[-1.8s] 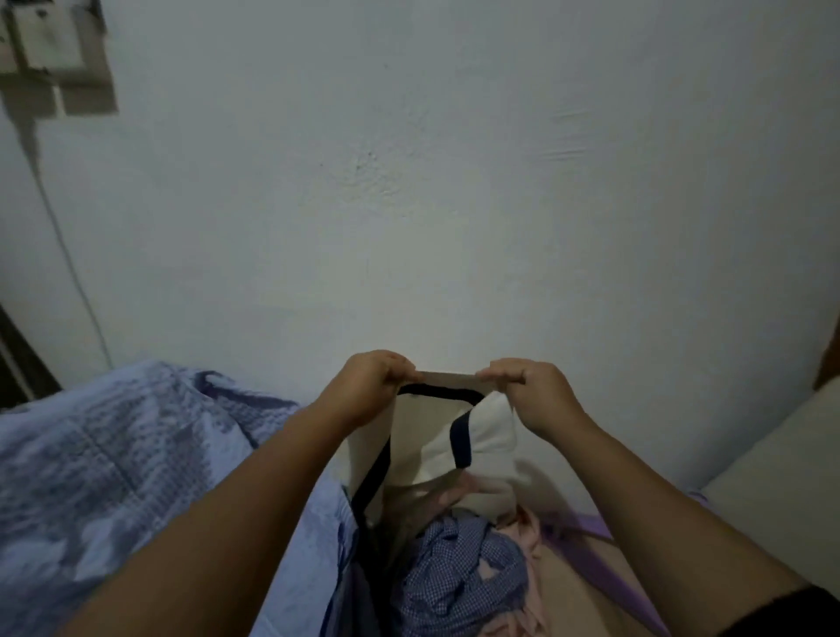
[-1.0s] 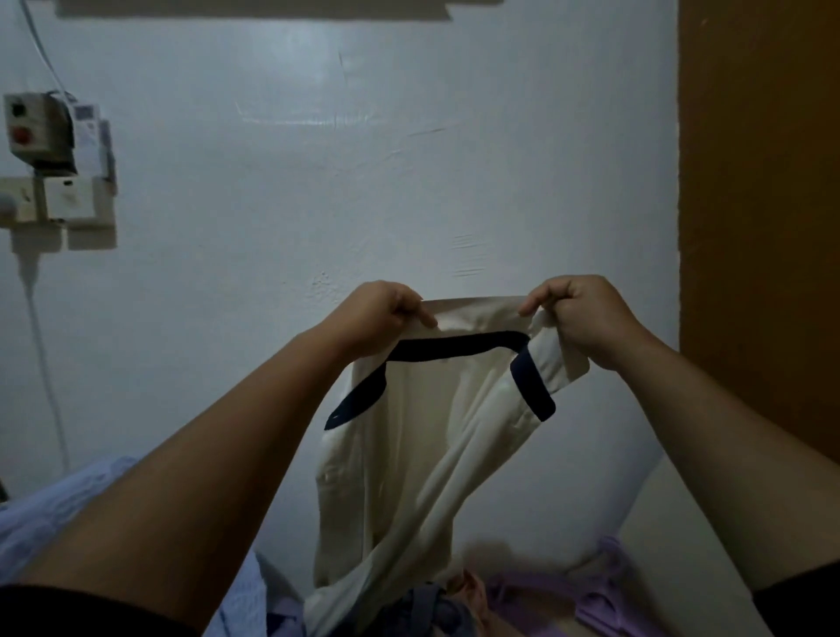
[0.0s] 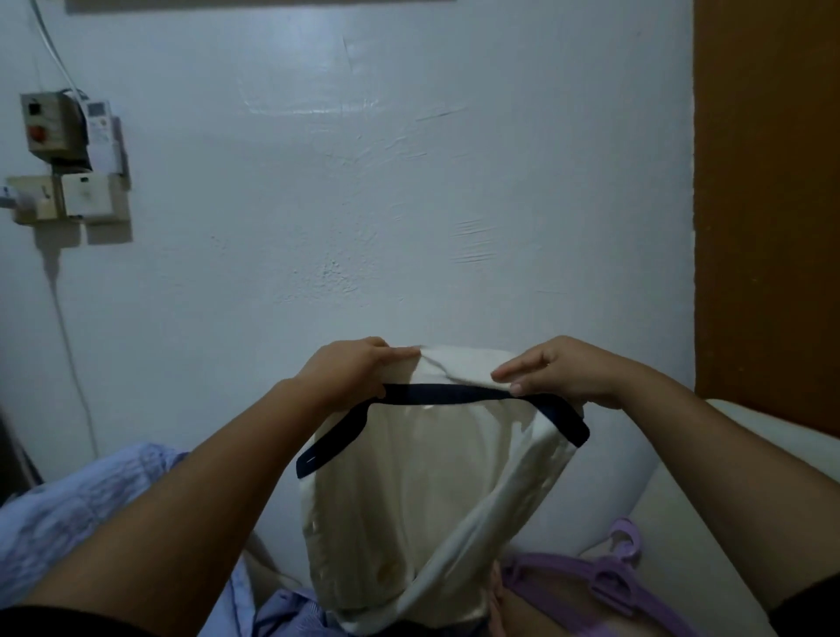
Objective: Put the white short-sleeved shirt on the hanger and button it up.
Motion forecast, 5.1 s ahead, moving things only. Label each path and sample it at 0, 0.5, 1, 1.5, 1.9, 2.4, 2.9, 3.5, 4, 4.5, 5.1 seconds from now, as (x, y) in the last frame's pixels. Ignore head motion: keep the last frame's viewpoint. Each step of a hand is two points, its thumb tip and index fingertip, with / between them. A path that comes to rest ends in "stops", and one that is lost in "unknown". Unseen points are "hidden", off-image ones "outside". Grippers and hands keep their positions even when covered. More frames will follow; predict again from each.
white shirt with navy collar band: (427, 499) (441, 461) (482, 441) (533, 508) outside outside outside outside outside outside outside
purple plastic hanger: (604, 598) (604, 598) (604, 598) (604, 598) (604, 598) (604, 598) (604, 598) (604, 598) (614, 600) (595, 600) outside
left hand: (388, 383)/(418, 340) (418, 315)/(447, 265) (395, 227)/(437, 138) (410, 282)/(451, 206) (425, 498)/(449, 447) (441, 582)/(451, 541) outside/(522, 626) outside outside outside/(473, 633) outside/(392, 617)
right hand: (508, 390)/(491, 375) (570, 294)/(551, 272) (618, 188)/(586, 126) (605, 266)/(579, 215) (545, 488)/(526, 452) (534, 595)/(520, 562) outside/(627, 633) outside outside outside outside

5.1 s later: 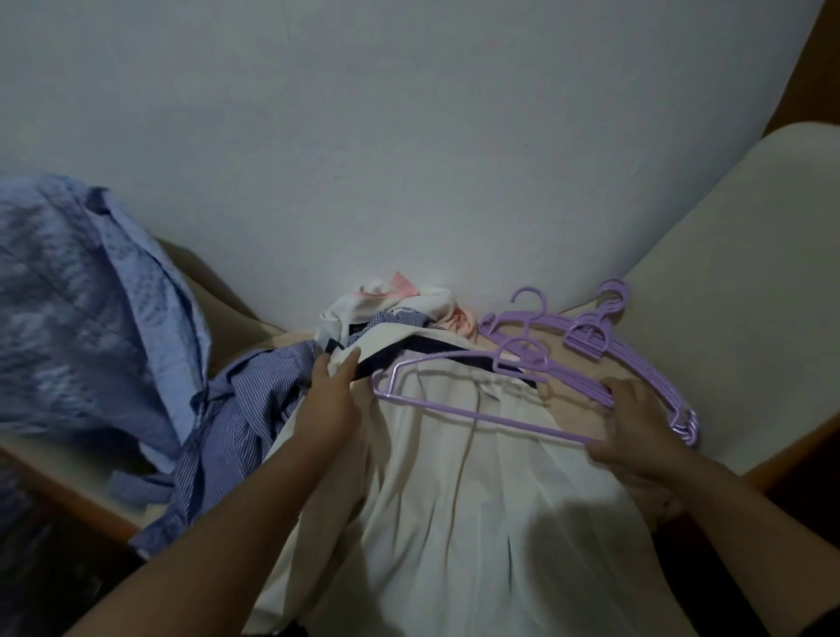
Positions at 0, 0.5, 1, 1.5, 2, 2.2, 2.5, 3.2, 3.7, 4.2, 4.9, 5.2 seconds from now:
white shirt with navy collar band: (453, 493) (450, 496) (421, 497) (417, 493) (424, 487) (424, 486) (420, 481) (410, 437) (413, 449) (413, 446) (411, 458) (416, 462)
purple plastic hanger: (512, 387) (446, 389) (419, 379) (422, 391) (423, 391) (423, 391) (421, 393) (417, 354) stops
left hand: (353, 391)/(352, 348) (372, 357)/(388, 316) (370, 382)/(348, 333) (391, 405)/(377, 340) (390, 416)/(386, 347) (390, 417)/(386, 348) (385, 418)/(383, 354) (388, 360)/(377, 305) (394, 399)/(387, 381) (415, 378)/(410, 356) (389, 385)/(375, 366) (398, 404)/(399, 381)
right hand: (584, 457)/(599, 382) (503, 441)/(525, 374) (463, 427)/(490, 367) (468, 388)/(487, 397) (508, 377)/(504, 390) (514, 381)/(512, 392) (518, 379)/(511, 398) (425, 353)/(419, 338) (446, 389)/(456, 374) (418, 370)/(419, 361) (415, 396)/(427, 380) (418, 404)/(434, 364)

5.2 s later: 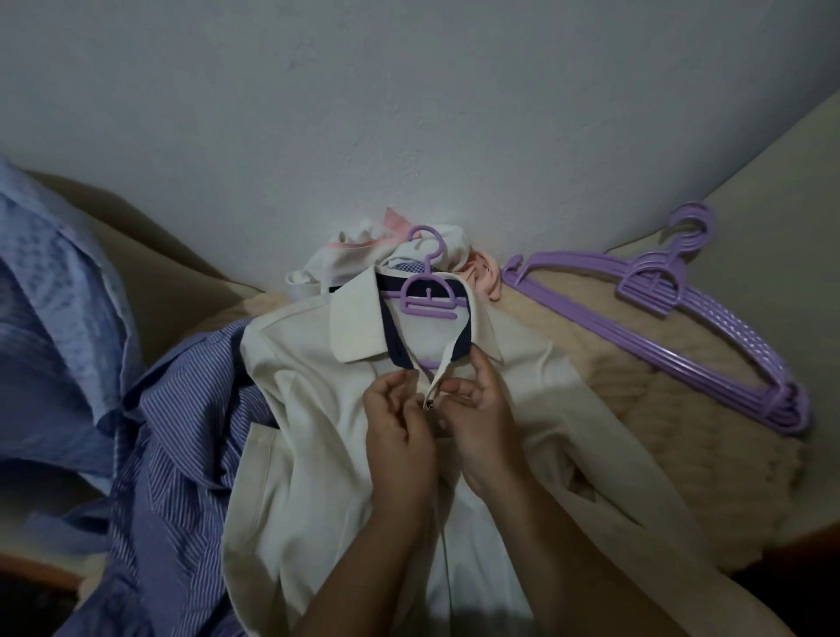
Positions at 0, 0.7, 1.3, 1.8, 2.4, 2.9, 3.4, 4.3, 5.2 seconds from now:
white shirt with navy collar band: (433, 453) (435, 458) (434, 468) (437, 470) (439, 475) (440, 473) (440, 474) (441, 471) (437, 478)
left hand: (407, 400)/(408, 372) (440, 416)/(407, 381) (418, 432)/(395, 404) (427, 403)/(398, 377) (426, 394)/(407, 378) (433, 405)/(405, 383) (445, 417)/(428, 397) (439, 423)/(418, 400) (416, 477)/(399, 460)
right hand: (435, 396)/(454, 342) (448, 400)/(450, 378) (443, 419)/(445, 419) (455, 390)/(447, 372) (460, 393)/(449, 398) (445, 403)/(425, 399) (451, 400)/(438, 388) (456, 401)/(440, 374) (463, 474)/(463, 450)

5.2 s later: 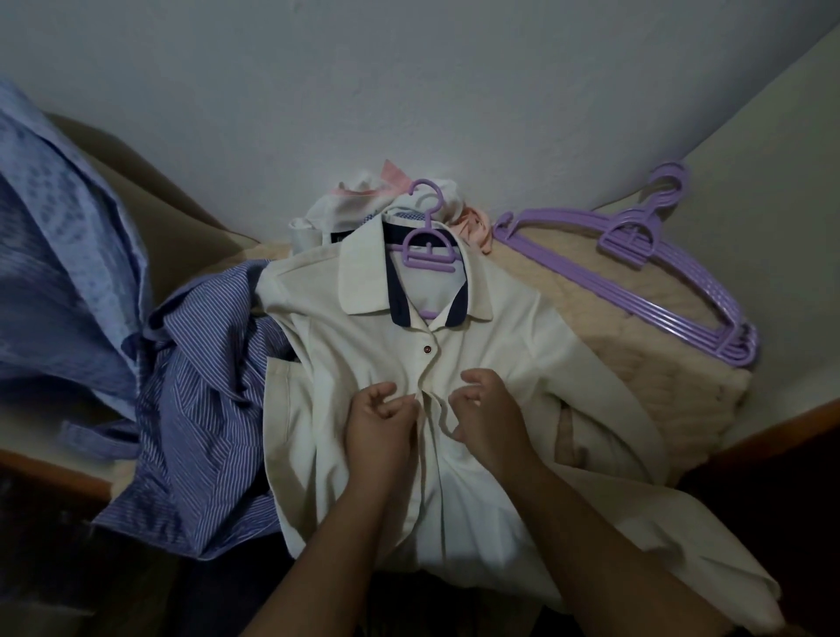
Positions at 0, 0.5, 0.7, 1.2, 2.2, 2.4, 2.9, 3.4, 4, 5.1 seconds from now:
white shirt with navy collar band: (433, 401) (426, 400) (429, 402) (431, 409) (434, 409) (435, 408) (432, 410) (433, 420) (433, 425) (438, 439)
left hand: (415, 399)/(400, 386) (415, 400)/(394, 383) (423, 418)/(397, 388) (422, 430)/(398, 383) (433, 430)/(412, 398) (432, 432)/(410, 400) (436, 433)/(415, 402) (443, 467)/(417, 440) (424, 487)/(402, 458) (438, 497)/(417, 474)
right hand: (456, 396)/(457, 377) (428, 409)/(442, 386) (437, 411)/(449, 387) (448, 416)/(454, 387) (445, 413)/(444, 400) (440, 412)/(440, 403) (444, 412)/(434, 406) (473, 456)/(467, 445) (455, 493)/(459, 465) (456, 492)/(435, 493)

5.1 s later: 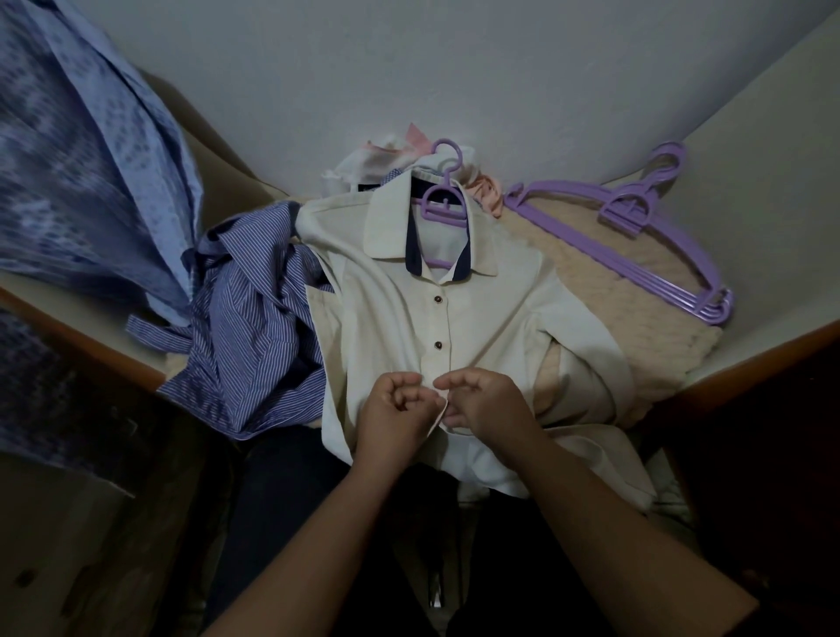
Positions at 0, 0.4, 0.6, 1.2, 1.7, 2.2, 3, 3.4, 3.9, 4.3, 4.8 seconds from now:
white shirt with navy collar band: (442, 352) (441, 354) (442, 351) (447, 318) (451, 304) (461, 326) (463, 327) (462, 331) stops
left hand: (439, 399)/(423, 379) (447, 408)/(428, 378) (444, 390)/(428, 371) (444, 313)/(439, 292) (447, 282)/(433, 274) (459, 332)/(442, 308) (467, 352)/(459, 316) (467, 351)/(454, 319) (459, 365)/(447, 328) (456, 372)/(440, 335) (460, 364)/(441, 329)
right hand: (454, 397)/(438, 392) (443, 394)/(437, 386) (449, 384)/(440, 377) (450, 307)/(441, 285) (456, 278)/(462, 238) (465, 335)/(472, 307) (487, 350)/(505, 333) (479, 356)/(472, 342) (470, 355)/(486, 344) (466, 366)/(494, 355) (469, 366)/(505, 347)

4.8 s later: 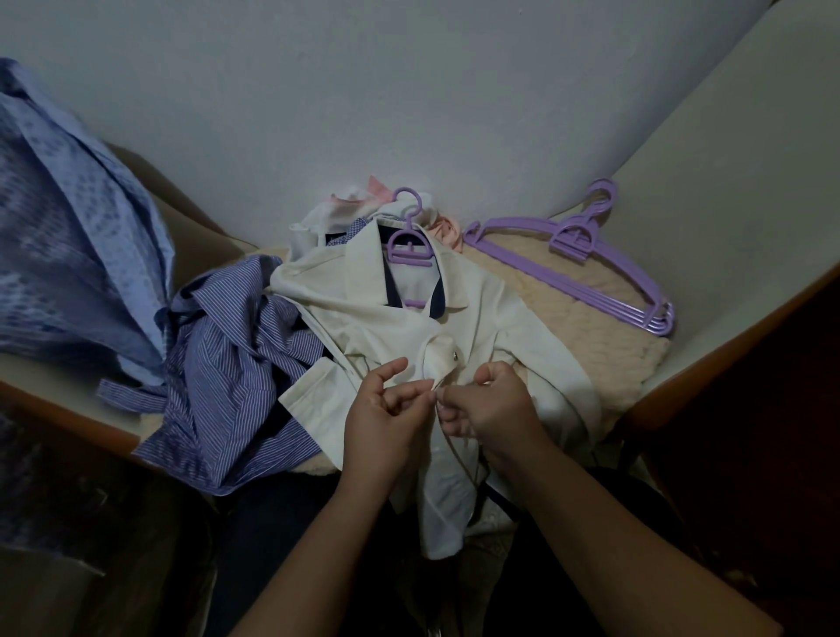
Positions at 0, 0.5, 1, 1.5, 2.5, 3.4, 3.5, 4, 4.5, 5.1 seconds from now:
white shirt with navy collar band: (430, 368) (427, 369) (426, 371) (425, 371) (421, 369) (421, 352) stops
left hand: (432, 396)/(411, 364) (421, 397)/(403, 365) (415, 381)/(396, 363) (421, 388)/(403, 367) (425, 405)/(396, 366) (430, 387)/(402, 344) (433, 387)/(406, 340) (414, 388)/(388, 340) (414, 383)/(395, 329) (404, 371)/(399, 350)
right hand: (440, 396)/(471, 375) (430, 400)/(464, 383) (437, 395)/(467, 378) (433, 395)/(465, 374) (426, 384)/(421, 382) (417, 382)/(438, 366) (420, 383)/(439, 364) (410, 375)/(429, 359) (414, 367)/(437, 347) (411, 372)/(439, 357)

